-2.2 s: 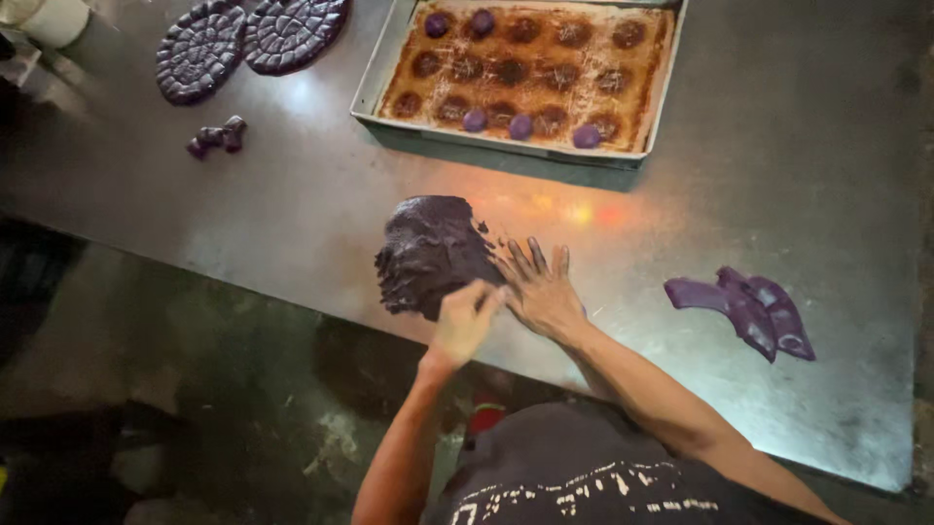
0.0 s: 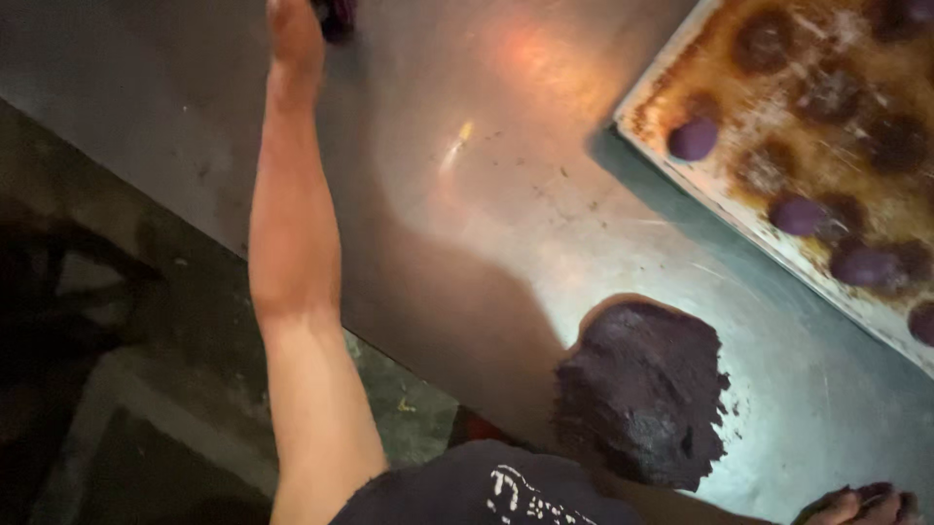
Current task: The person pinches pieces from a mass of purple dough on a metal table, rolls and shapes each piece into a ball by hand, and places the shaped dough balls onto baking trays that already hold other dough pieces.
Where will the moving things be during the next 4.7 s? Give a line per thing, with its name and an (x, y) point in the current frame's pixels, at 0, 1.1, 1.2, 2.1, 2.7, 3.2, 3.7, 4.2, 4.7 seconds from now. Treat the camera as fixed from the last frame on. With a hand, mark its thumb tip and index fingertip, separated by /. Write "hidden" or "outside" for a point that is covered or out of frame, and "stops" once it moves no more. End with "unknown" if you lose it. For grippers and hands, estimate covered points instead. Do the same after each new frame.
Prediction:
right hand: (857, 473)/(900, 475) outside outside outside outside unknown

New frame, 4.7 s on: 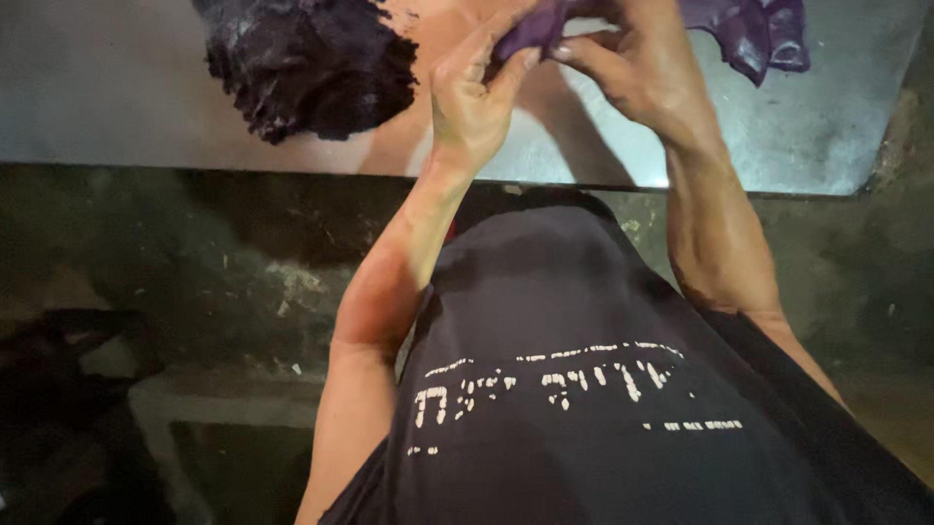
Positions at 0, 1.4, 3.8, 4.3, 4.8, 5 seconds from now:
left hand: (519, 52)/(511, 9) (385, 105)/(360, 48) unknown
right hand: (572, 55)/(573, 10) (533, 89)/(530, 69) (602, 56)/(607, 27) (588, 49)/(590, 22) outside outside

